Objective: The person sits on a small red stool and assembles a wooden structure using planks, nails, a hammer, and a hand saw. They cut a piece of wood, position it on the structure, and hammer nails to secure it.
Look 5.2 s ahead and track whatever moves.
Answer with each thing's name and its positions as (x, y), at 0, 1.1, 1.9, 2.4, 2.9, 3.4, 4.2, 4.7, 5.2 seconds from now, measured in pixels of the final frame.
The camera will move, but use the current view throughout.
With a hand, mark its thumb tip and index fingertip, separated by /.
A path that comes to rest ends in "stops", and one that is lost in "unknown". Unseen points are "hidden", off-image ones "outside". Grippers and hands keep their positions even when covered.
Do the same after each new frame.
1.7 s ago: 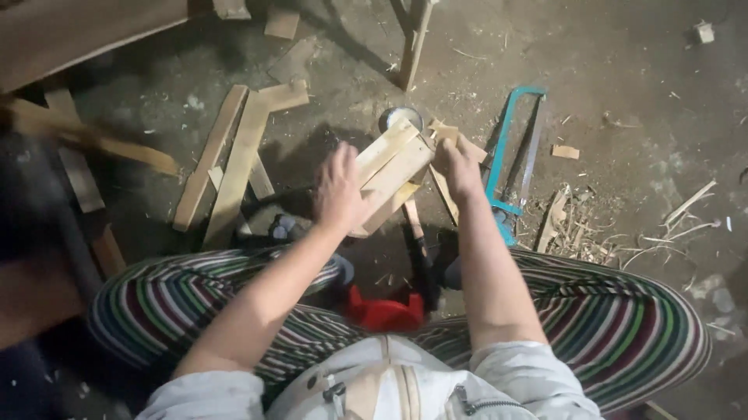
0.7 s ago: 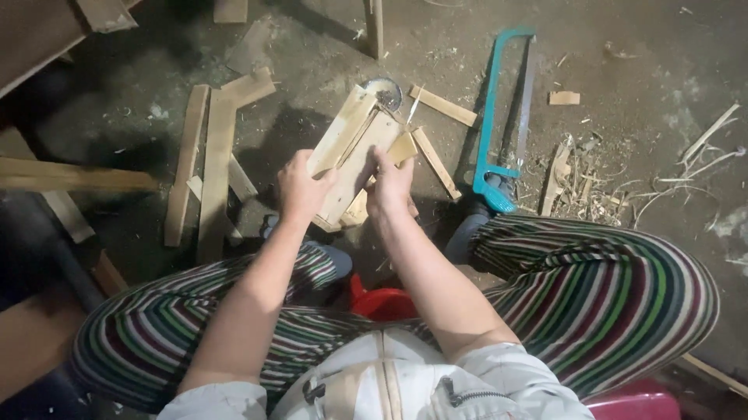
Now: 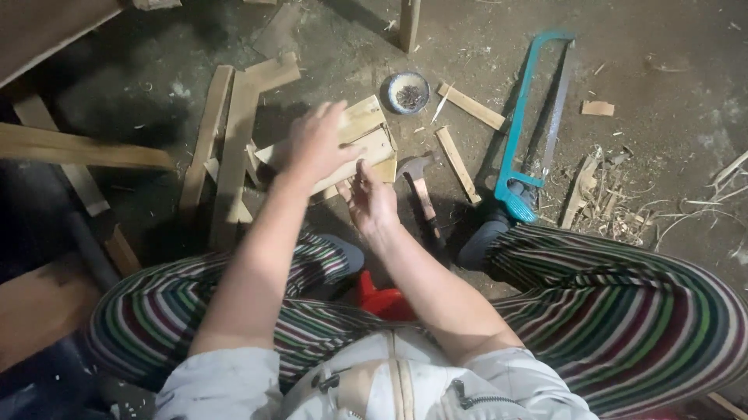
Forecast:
small yellowish wood piece: (383, 171) (381, 111) (377, 112) (374, 134) (368, 129) (377, 130) (384, 109) (383, 118) hidden
left hand: (358, 150)/(345, 106) (340, 122)/(334, 95) (350, 121)/(347, 97) (354, 127)/(348, 98) (348, 124)/(343, 99) (354, 127)/(344, 98) (355, 135)/(348, 101) (351, 136)/(347, 100) (355, 132)/(342, 108)
right hand: (365, 161)/(370, 164) (399, 106)/(405, 91) (390, 108)/(402, 104) (389, 123)/(388, 98) (370, 132)/(383, 107) (398, 122)/(401, 120) (385, 113)/(392, 114) (386, 126)/(387, 107) (370, 125)/(378, 100)

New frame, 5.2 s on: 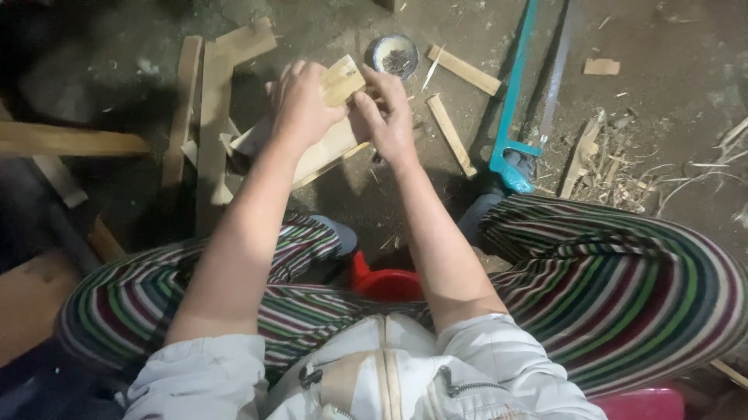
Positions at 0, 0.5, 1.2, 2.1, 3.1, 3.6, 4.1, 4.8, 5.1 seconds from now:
wooden plank structure: (313, 126) (313, 128) (330, 123) (327, 122) (327, 119) (333, 112) (332, 114) (326, 123) (333, 124)
claw hammer: (425, 170) (425, 170) (425, 170) (418, 162) (355, 109) (370, 92) (372, 94) (450, 111) (451, 155)
left hand: (339, 107)/(323, 79) (341, 114)/(325, 71) (340, 113)/(317, 76) (338, 106)/(319, 77) (340, 100)/(326, 77) (342, 104)/(327, 76) (339, 102)/(330, 78) (341, 108)/(299, 56) (361, 118)/(327, 69)
right hand: (354, 98)/(361, 69) (356, 87)/(360, 64) (402, 88)/(415, 71) (433, 182)/(443, 175) (395, 129)/(411, 137) (399, 120)/(416, 130) (394, 127)/(410, 130) (455, 130)/(453, 128) (446, 170)/(458, 168)

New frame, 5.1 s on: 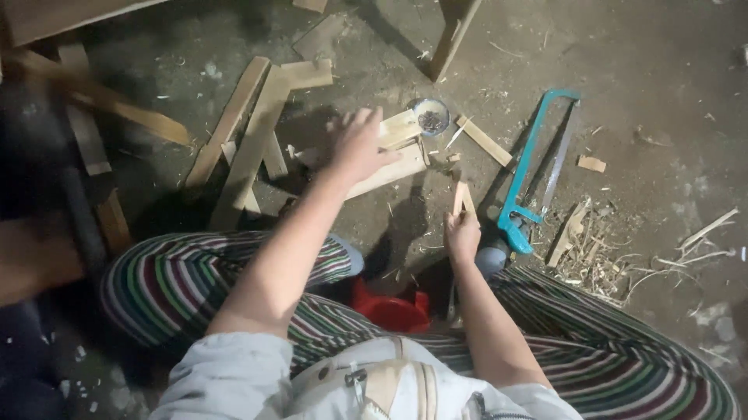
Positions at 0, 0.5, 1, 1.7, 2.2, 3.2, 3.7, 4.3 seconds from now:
claw hammer: (459, 204) (452, 211) (450, 211) (431, 218) (438, 218) stops
left hand: (401, 155)/(380, 109) (393, 145)/(384, 121) (389, 146)/(381, 120) (396, 143)/(383, 117) (397, 146)/(387, 118) (391, 148)/(385, 117) (395, 144)/(387, 110) (399, 141)/(393, 105)
right hand: (450, 216)/(459, 217) (444, 219)/(451, 222) (441, 219)/(448, 221) (433, 207)/(441, 210) (420, 132)/(415, 118) (462, 126)/(460, 127) (465, 148)/(481, 136) (402, 147)/(400, 141)

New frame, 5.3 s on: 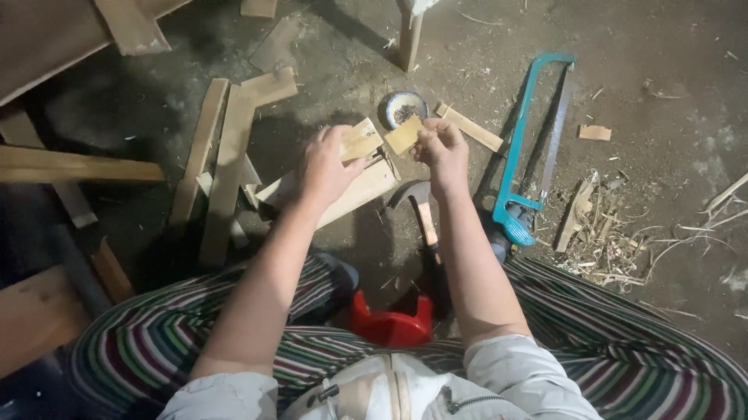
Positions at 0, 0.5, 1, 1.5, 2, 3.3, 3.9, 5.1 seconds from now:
small yellowish wood piece: (404, 135) (397, 158) (388, 156) (381, 148) (378, 147) (379, 153) (375, 155) hidden
right hand: (421, 132)/(425, 124) (400, 140)/(404, 137) (398, 137)/(398, 129) (385, 139)/(386, 132) (375, 134)/(376, 128) (380, 148)/(382, 141) (378, 151)/(379, 141) (372, 153)/(376, 137)

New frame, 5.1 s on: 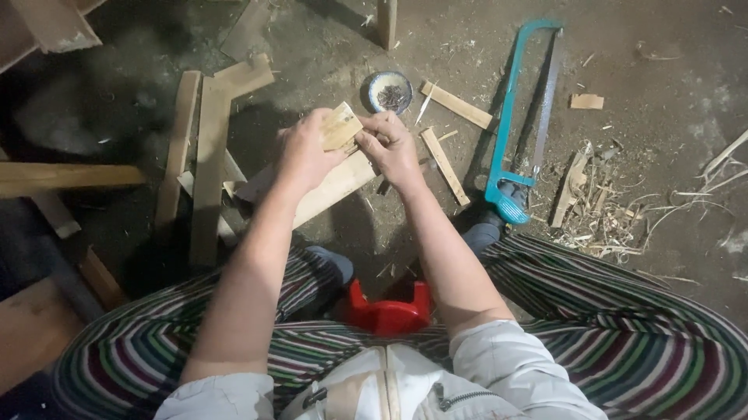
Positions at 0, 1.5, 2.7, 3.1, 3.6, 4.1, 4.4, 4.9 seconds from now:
wooden plank structure: (320, 166) (330, 156) (326, 154) (326, 152) (337, 153) stops
claw hammer: (385, 187) (423, 196) (356, 147) (345, 148) (362, 170) (430, 180) (437, 197) (434, 198)
left hand: (343, 155)/(331, 114) (349, 139)/(328, 102) (341, 133)/(328, 116) (325, 119)/(318, 117) (350, 140)/(335, 112) (350, 145)/(315, 99) (338, 153)/(327, 136) (341, 150)/(326, 131)
right hand: (355, 137)/(358, 119) (427, 219)/(439, 208) (396, 160)/(400, 162) (395, 151)/(400, 150) (399, 172)/(403, 166) (439, 180)/(450, 174) (443, 198)/(457, 190) (441, 195)/(458, 187)

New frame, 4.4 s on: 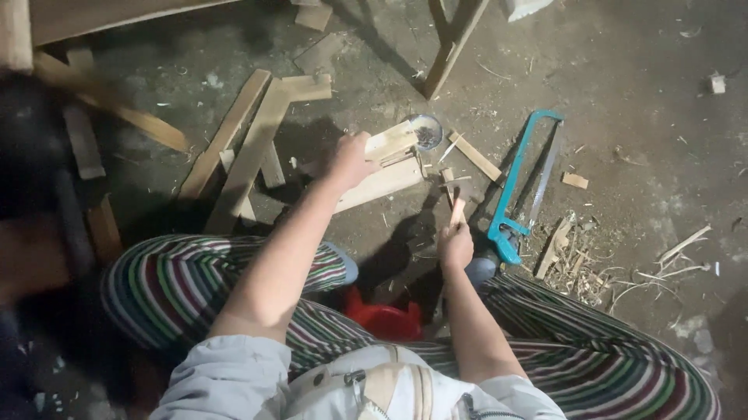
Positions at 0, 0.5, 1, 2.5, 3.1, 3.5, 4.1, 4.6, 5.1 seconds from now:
small yellowish wood piece: hidden hidden hidden (441, 152) (426, 141) (412, 144) (413, 144) (409, 152) (392, 131)
right hand: (447, 228)/(458, 224) (443, 226)/(458, 223) (393, 155)/(411, 143) (457, 143)/(457, 140) (434, 143)/(434, 135) (423, 153)/(421, 139) (415, 151)/(419, 132) (405, 167)/(418, 148) (398, 168)/(416, 141)

